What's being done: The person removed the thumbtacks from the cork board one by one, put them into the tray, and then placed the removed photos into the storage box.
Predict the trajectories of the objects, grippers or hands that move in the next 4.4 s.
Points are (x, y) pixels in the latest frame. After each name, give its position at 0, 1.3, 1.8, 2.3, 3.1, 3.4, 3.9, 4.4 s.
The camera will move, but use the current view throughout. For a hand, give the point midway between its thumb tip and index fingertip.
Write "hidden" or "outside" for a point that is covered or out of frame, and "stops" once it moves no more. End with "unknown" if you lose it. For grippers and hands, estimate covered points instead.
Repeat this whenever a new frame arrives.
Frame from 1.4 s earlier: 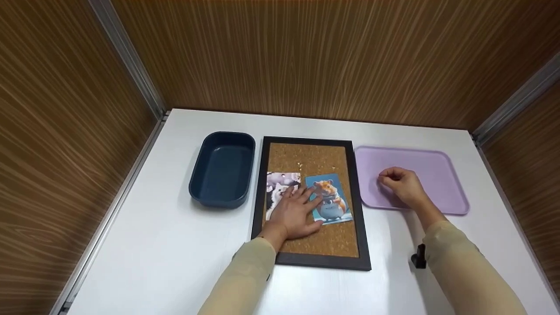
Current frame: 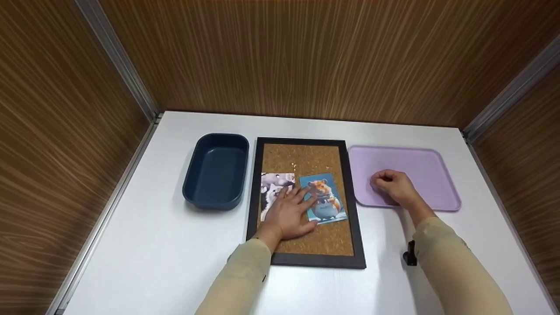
right hand: (378, 179) (376, 178) (377, 176) (378, 174) (362, 167) (352, 167) (340, 167) (334, 169)

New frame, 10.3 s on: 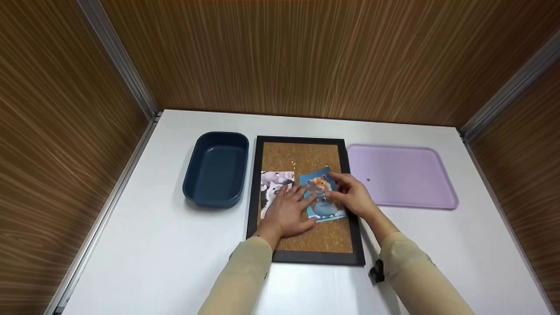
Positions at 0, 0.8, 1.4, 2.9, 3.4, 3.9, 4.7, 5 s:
blue hamster photo: (323, 195) (323, 195) (324, 194) (323, 191) (322, 189) (322, 187) (317, 177) (313, 172)
left hand: (321, 203) (321, 203) (321, 202) (307, 199) (279, 182) (244, 175) (221, 182) (219, 183)
right hand: (332, 182) (333, 184) (335, 182) (335, 180) (336, 179) (335, 176) (336, 168) (332, 165)

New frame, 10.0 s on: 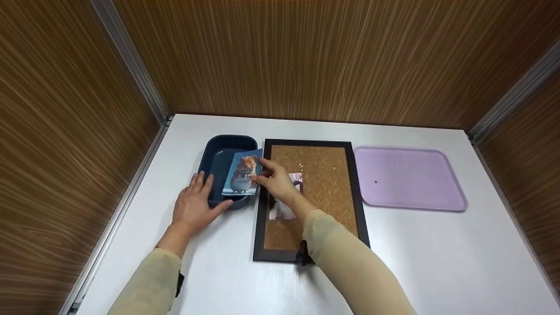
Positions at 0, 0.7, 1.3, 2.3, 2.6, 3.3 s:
blue hamster photo: (242, 172) (239, 171) (236, 173) (229, 180) stops
right hand: (260, 165) (258, 166) (250, 166) (249, 168) (256, 165) (280, 159)

